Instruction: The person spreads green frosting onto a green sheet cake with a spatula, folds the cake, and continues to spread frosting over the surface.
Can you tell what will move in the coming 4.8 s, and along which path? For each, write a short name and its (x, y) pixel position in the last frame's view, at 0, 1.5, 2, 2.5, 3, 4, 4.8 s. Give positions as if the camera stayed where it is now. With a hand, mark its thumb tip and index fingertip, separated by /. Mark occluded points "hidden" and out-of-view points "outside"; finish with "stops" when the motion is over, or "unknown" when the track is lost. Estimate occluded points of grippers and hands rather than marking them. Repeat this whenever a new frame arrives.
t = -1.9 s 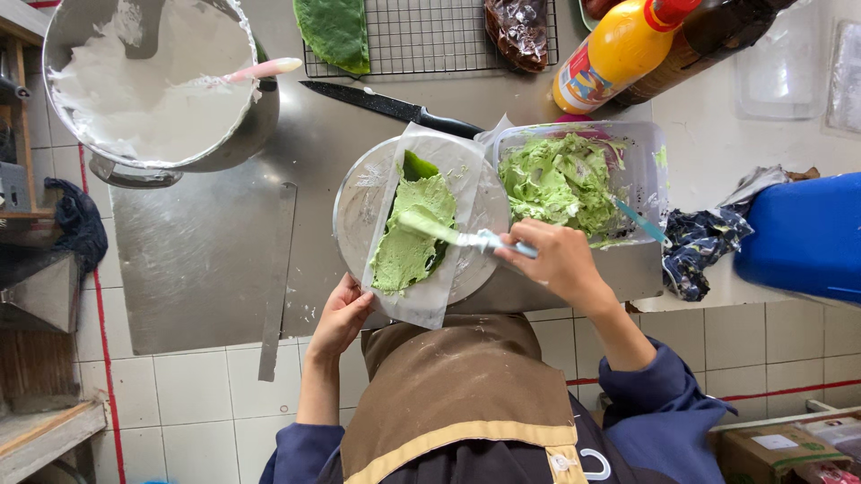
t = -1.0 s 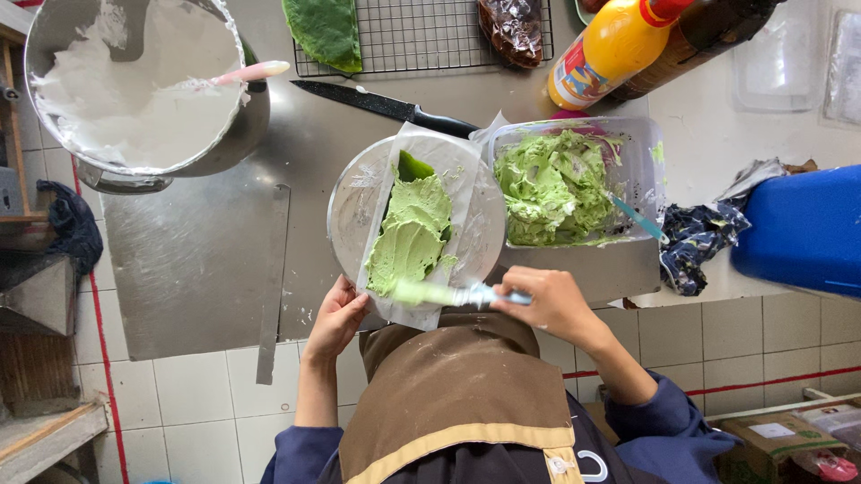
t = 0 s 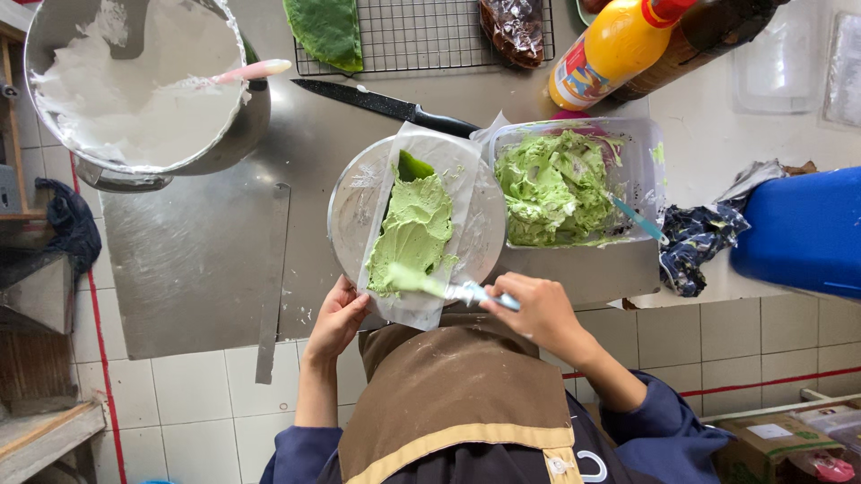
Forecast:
offset spatula with light blue handle: (457, 290) (455, 237) (436, 300) (440, 255) (462, 199) (466, 214) (469, 184)
right hand: (486, 300)/(501, 295) (481, 261)/(492, 253) (467, 294)/(475, 282) (471, 260)/(481, 249) (489, 208)/(503, 201) (497, 234)/(501, 226) (492, 198)/(506, 192)

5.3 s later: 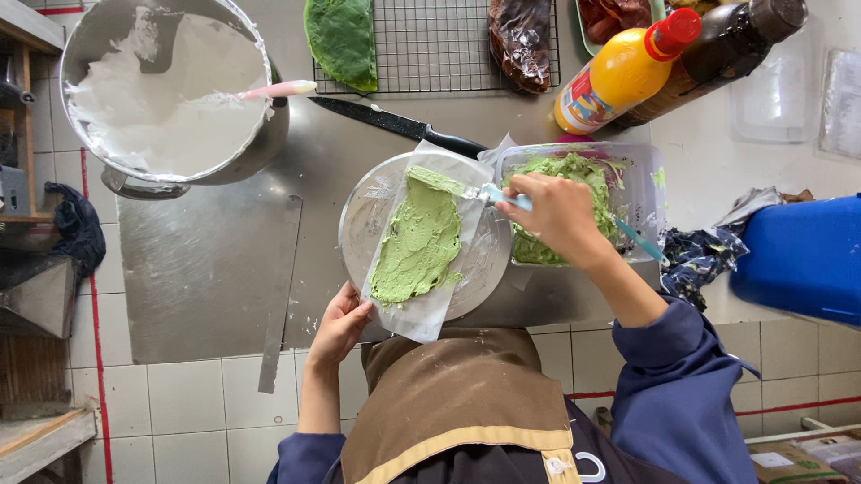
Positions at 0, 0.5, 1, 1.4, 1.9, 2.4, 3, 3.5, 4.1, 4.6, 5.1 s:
offset spatula with light blue handle: (474, 192) (475, 200) (438, 279) (471, 230) (488, 194) (470, 224) (447, 253) (450, 269) (433, 283) (439, 273) (470, 249)
right hand: (495, 207)/(512, 200) (500, 217)/(512, 210) (471, 284)/(481, 281) (497, 238)/(508, 238) (517, 204)/(523, 211) (496, 240)/(504, 238) (474, 268)/(480, 258) (478, 275)/(489, 263) (461, 296)/(472, 294) (468, 286)/(474, 284) (494, 267)/(504, 265)

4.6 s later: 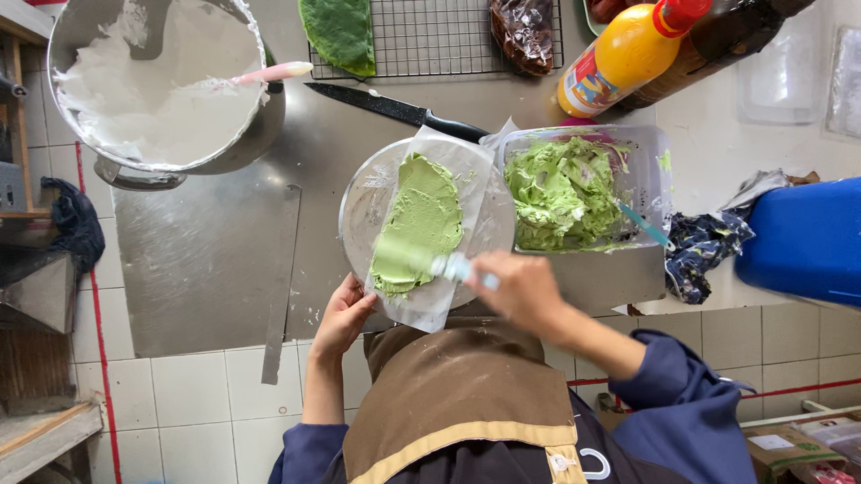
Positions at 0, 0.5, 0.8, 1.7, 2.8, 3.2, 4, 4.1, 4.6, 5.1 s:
offset spatula with light blue handle: (441, 265) (473, 241) (457, 289) (447, 290) (447, 272) (468, 201) (470, 227) (483, 218) (479, 244) (473, 244)
right hand: (470, 279)/(477, 276) (497, 258)/(507, 256) (489, 297)/(500, 291) (473, 309)/(483, 304) (475, 281)/(486, 274) (490, 217)/(505, 213) (497, 245)/(512, 243) (507, 238)/(522, 239) (505, 265)/(516, 264) (495, 266)/(508, 269)

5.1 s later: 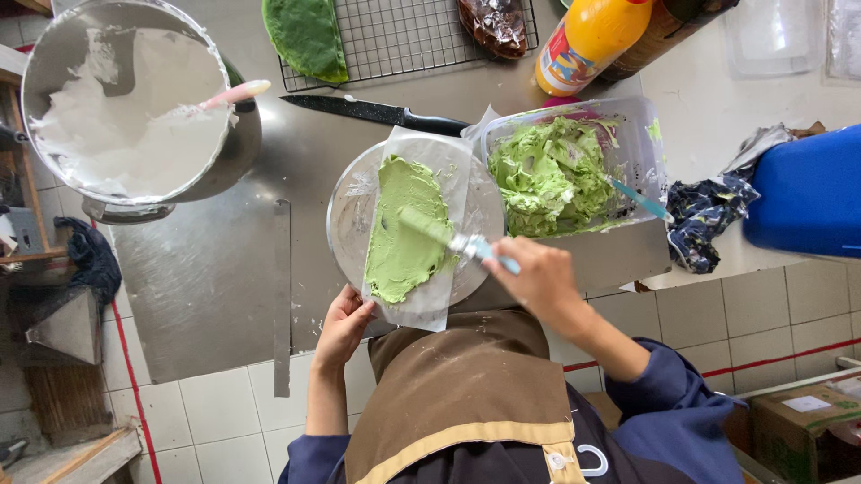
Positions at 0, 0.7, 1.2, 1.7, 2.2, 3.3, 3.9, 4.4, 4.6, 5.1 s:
offset spatula with light blue handle: (461, 242) (457, 254) (595, 253) (569, 247) (572, 261) (569, 251) hidden hidden hidden hidden
green half-round crepe: (305, 35) (305, 35) (305, 35) (305, 35) (305, 35) (295, 12) (295, 12) (292, 12) (290, 9) outside
left hand: (370, 301)/(375, 283) (365, 303)/(370, 285) (335, 286)/(347, 260) (312, 269)/(328, 245) (309, 145)/(306, 121) (327, 76)/(324, 76) (316, 66)/(318, 69) (314, 68)/(316, 68) (320, 72)/(316, 69) (284, 38)/(285, 39)
right hand: (485, 262)/(498, 264) (488, 273)/(492, 263) (628, 289)/(621, 284) (588, 266)/(594, 265) (576, 285)/(595, 262) (574, 168)/(570, 142) (366, 94)/(366, 87) (326, 65)/(333, 64) (329, 67)/(333, 68) (340, 83)/(346, 81)

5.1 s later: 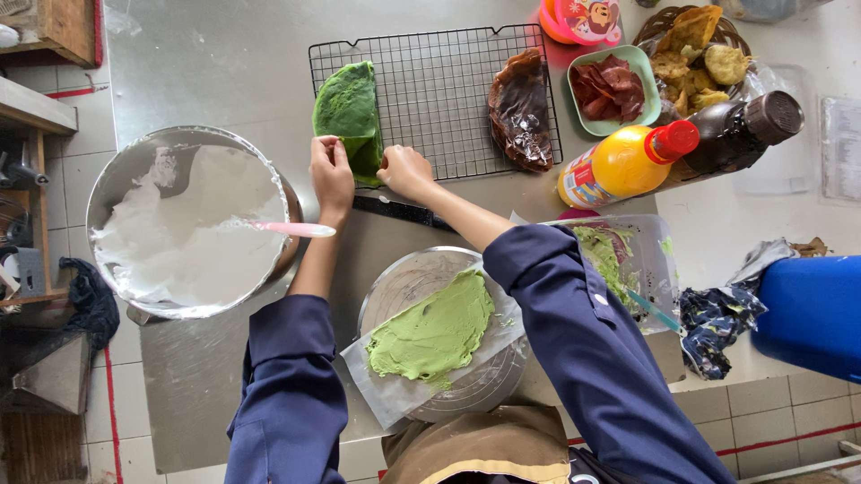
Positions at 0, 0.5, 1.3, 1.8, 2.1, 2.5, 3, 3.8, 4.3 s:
green half-round crepe: (347, 110) (347, 106) (357, 104) (392, 98) (423, 106) (431, 129) (434, 111) (442, 175) (364, 248)
folded green crepe with brown spots: hidden hidden hidden hidden hidden hidden hidden (478, 98) (436, 122)
left hand: (340, 142)/(340, 142) (349, 140)/(339, 122) (326, 63)/(326, 56) (353, 63)/(349, 49) (402, 83)/(396, 70) (423, 98)/(413, 68) (414, 97)/(407, 69) (388, 157)/(395, 109) (318, 223)/(328, 182)
right hand: (381, 176)/(386, 173) (387, 179)/(373, 156) (385, 195)/(367, 155) (390, 175)/(401, 173) (417, 100)/(438, 82) (445, 93)/(444, 92) (465, 82)/(457, 85) (500, 59)/(500, 55) (383, 122)/(373, 114)

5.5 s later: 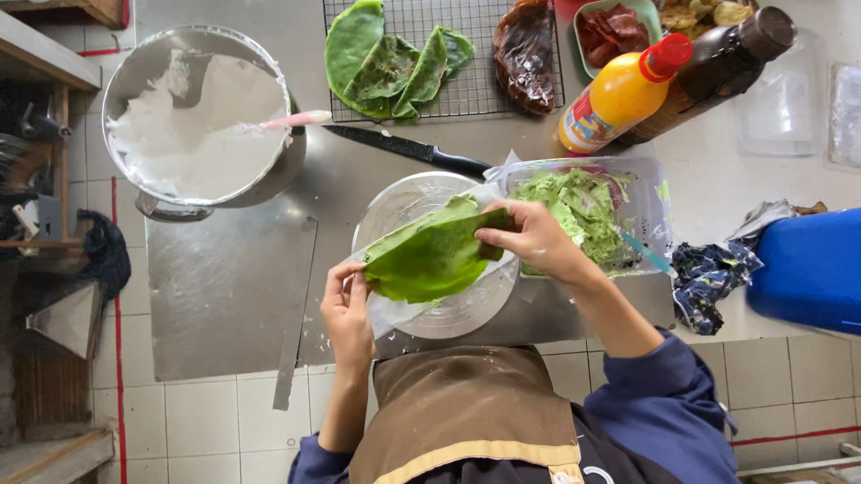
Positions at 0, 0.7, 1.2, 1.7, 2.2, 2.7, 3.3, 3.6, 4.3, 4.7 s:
left hand: (361, 274)/(365, 265) (362, 282)/(344, 266) (364, 286)/(346, 269) (358, 285)/(343, 268) (359, 279)/(346, 265) (354, 280)/(339, 264) (361, 288)/(346, 272) stops
right hand: (480, 236)/(475, 231) (485, 224)/(478, 224) (496, 219)/(492, 216) (494, 221)/(489, 219) (486, 214)/(481, 214) (482, 212)/(478, 207) (488, 218)/(482, 215) stops

